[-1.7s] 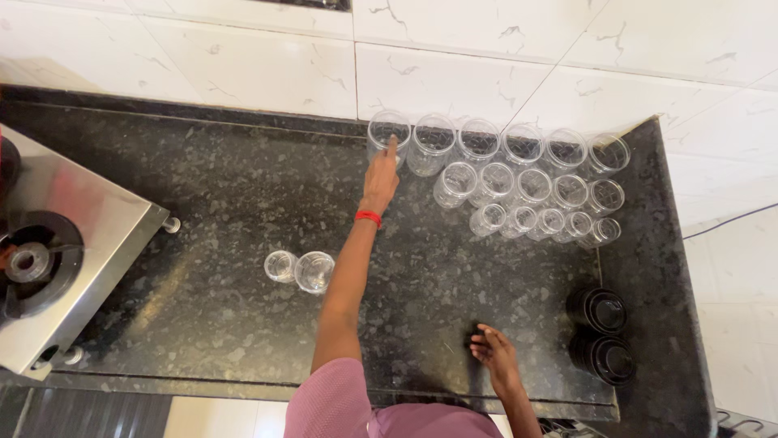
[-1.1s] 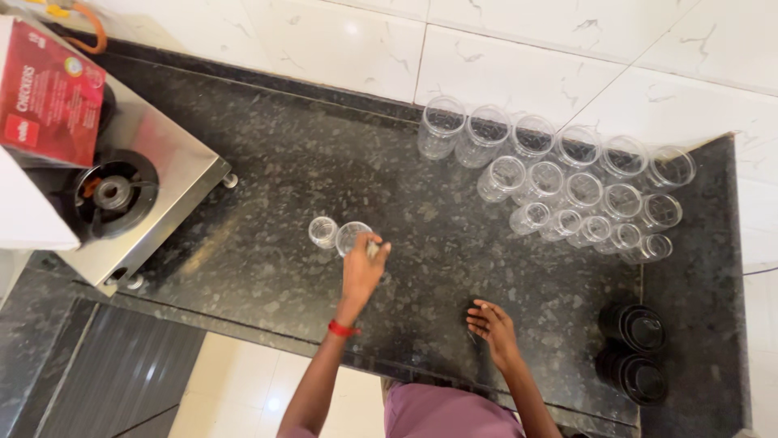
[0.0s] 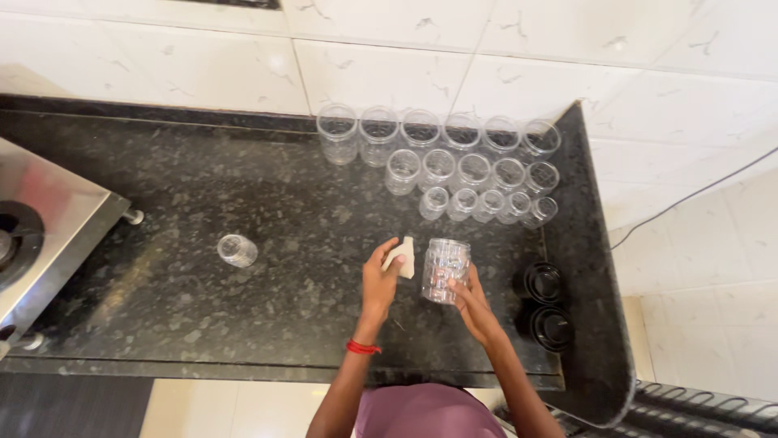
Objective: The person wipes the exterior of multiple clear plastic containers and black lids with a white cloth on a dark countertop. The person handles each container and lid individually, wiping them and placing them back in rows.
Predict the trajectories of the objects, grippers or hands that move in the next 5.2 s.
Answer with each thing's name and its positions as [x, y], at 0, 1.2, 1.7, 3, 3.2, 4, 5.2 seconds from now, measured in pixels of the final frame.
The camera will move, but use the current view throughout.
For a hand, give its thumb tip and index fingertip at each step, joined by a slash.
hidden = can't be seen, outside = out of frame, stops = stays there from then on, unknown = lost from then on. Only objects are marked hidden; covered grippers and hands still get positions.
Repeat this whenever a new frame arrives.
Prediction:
medium clear plastic jar: [445, 270] [473, 244] [475, 258] [476, 245] [474, 239] [468, 250] [470, 239]
small white cloth: [401, 258] [486, 261] [430, 248] [467, 233] [455, 251] [457, 220] [441, 247]
left hand: [405, 255]/[398, 236] [483, 276]/[484, 249] [421, 241]/[416, 237] [472, 260]/[460, 228] [484, 270]/[480, 240] [449, 227]/[450, 209] [475, 265]/[469, 235]
right hand: [452, 282]/[457, 257] [494, 247]/[485, 243] [511, 249]/[478, 244] [482, 248]/[479, 237] [489, 243]/[477, 241] [487, 247]/[472, 228] [492, 232]/[459, 231]

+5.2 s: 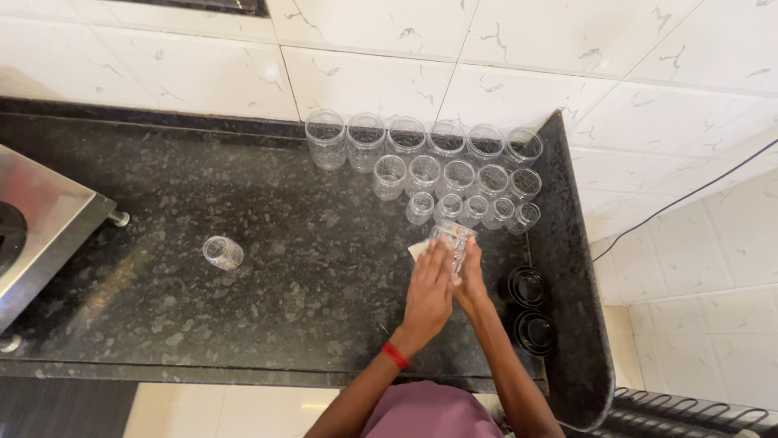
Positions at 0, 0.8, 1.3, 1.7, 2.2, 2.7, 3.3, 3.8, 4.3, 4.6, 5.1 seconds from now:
medium clear plastic jar: [453, 246] [459, 255] [456, 266] [455, 266] [454, 257] [437, 256] [447, 246] stops
small white cloth: [419, 251] [430, 255] [445, 233] [444, 230] [437, 232] [421, 225] [412, 246] [421, 260] [417, 248] [419, 257] [413, 251]
left hand: [452, 269]/[446, 240] [457, 272]/[451, 240] [453, 258]/[439, 231] [452, 252]/[441, 225] [439, 249]/[426, 219] [416, 227]/[416, 209] [443, 255]/[429, 225] [459, 272]/[453, 240] [450, 259]/[441, 226] [460, 271]/[454, 239] [447, 262]/[438, 234]
right hand: [472, 238]/[441, 237] [471, 241]/[469, 231] [471, 245]/[465, 234] [469, 244]/[461, 233] [476, 239]/[461, 228] [461, 238]/[447, 223] [462, 235]/[450, 227] [471, 235]/[454, 230] [464, 237]/[449, 229] stops

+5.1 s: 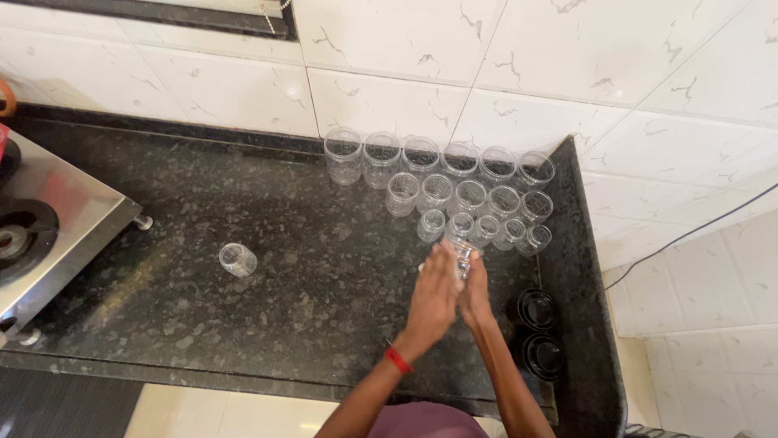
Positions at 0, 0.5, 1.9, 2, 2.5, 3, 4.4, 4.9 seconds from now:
small white cloth: [423, 266] hidden [439, 251] [440, 269] [447, 275] [430, 255] [448, 270] [457, 277]
left hand: [456, 280]/[448, 251] [445, 259]/[435, 232] [432, 256]/[434, 239] [440, 275]/[435, 250] [458, 285]/[439, 249] [417, 244]/[436, 239] [449, 276]/[434, 246] [466, 291]/[453, 257]
right hand: [477, 253]/[453, 248] [471, 255]/[454, 243] [491, 250]/[459, 240] [496, 251]/[462, 243] [483, 256]/[445, 255] [479, 253]/[460, 241] [473, 259]/[454, 253] [480, 255]/[460, 246]

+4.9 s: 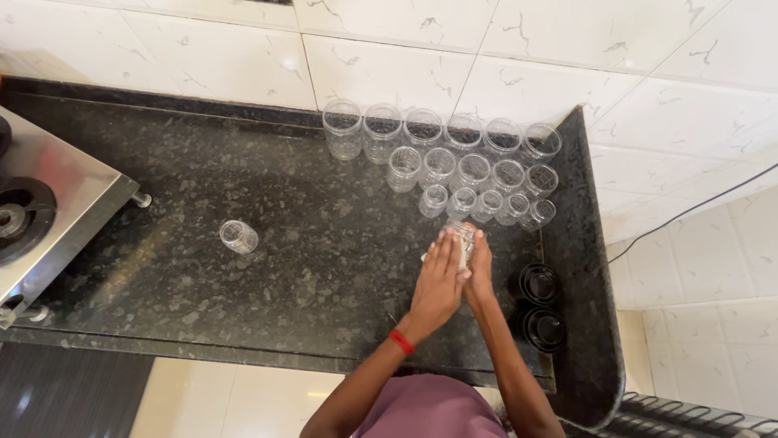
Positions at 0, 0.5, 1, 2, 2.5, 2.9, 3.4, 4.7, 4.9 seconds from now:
medium clear plastic jar: [459, 247] [453, 252] [454, 252] [463, 244] [464, 258] [466, 278] [485, 256] [469, 228] [469, 231]
small white cloth: [458, 253] [438, 224] [441, 228] [442, 268] [412, 241] [448, 269] [458, 255] [449, 239] [450, 242]
left hand: [467, 268]/[455, 233] [437, 232]/[432, 209] [443, 235]/[439, 218] [436, 260]/[454, 252] [419, 250]/[413, 235] [449, 269]/[450, 259] [457, 251]/[457, 250] [442, 234]/[450, 237] [440, 233]/[446, 237]
right hand: [482, 231]/[462, 223] [481, 232]/[460, 226] [478, 232]/[463, 224] [482, 242]/[493, 221] [456, 265]/[478, 225] [476, 242]/[462, 247] [501, 253]/[500, 240] [490, 222]/[482, 202] [480, 225]/[474, 209]

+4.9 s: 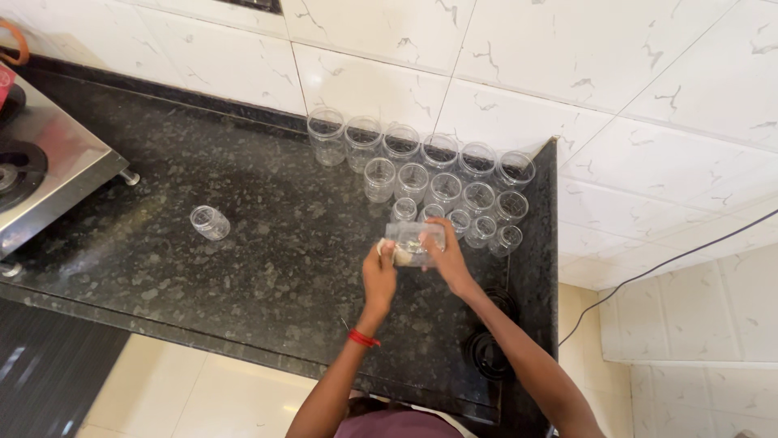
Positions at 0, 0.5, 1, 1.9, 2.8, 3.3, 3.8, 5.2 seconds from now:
medium clear plastic jar: [415, 243] [415, 240] [436, 234] [423, 257] [420, 258] [415, 248] [429, 257] [435, 255]
small white cloth: [396, 252] [396, 247] [387, 231] [435, 268] [424, 274] [420, 263] [440, 271] [439, 268]
left hand: [387, 242]/[395, 247] [390, 237]/[395, 243] [380, 237]/[383, 228] [424, 287]/[433, 260] [427, 301]/[436, 283] [411, 294]/[436, 257] [441, 299]/[447, 283] [438, 298]/[445, 265]
right hand: [423, 239]/[425, 223] [423, 233]/[429, 218] [459, 213]/[450, 204] [435, 231]/[426, 228] [430, 237]/[421, 229] [444, 234]/[429, 211] [447, 231]/[436, 233] [463, 234]/[444, 229]

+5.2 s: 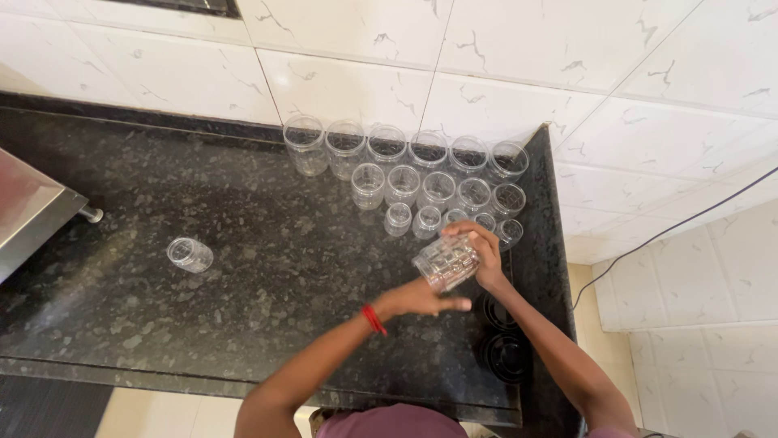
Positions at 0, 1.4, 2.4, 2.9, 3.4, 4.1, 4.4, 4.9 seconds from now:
medium clear plastic jar: [446, 262] [447, 259] [447, 252] [450, 243] [447, 236] [429, 229] [426, 236] [426, 241]
small white cloth: [450, 273] [450, 264] [453, 263] [435, 260] [425, 243] [412, 239] [408, 244] [407, 250]
left hand: [454, 304]/[455, 267] [432, 293]/[445, 273] [454, 297]/[459, 260] [436, 282]/[436, 250] [419, 239]/[428, 238] [410, 237]/[413, 231] [399, 236]/[399, 234] [401, 245]/[400, 239]
right hand: [473, 236]/[451, 233] [462, 227]/[449, 228] [464, 227]/[453, 221] [473, 219]/[462, 216] [453, 252]/[470, 227] [468, 227]/[443, 217] [440, 260]/[449, 215] [446, 250]/[443, 220]

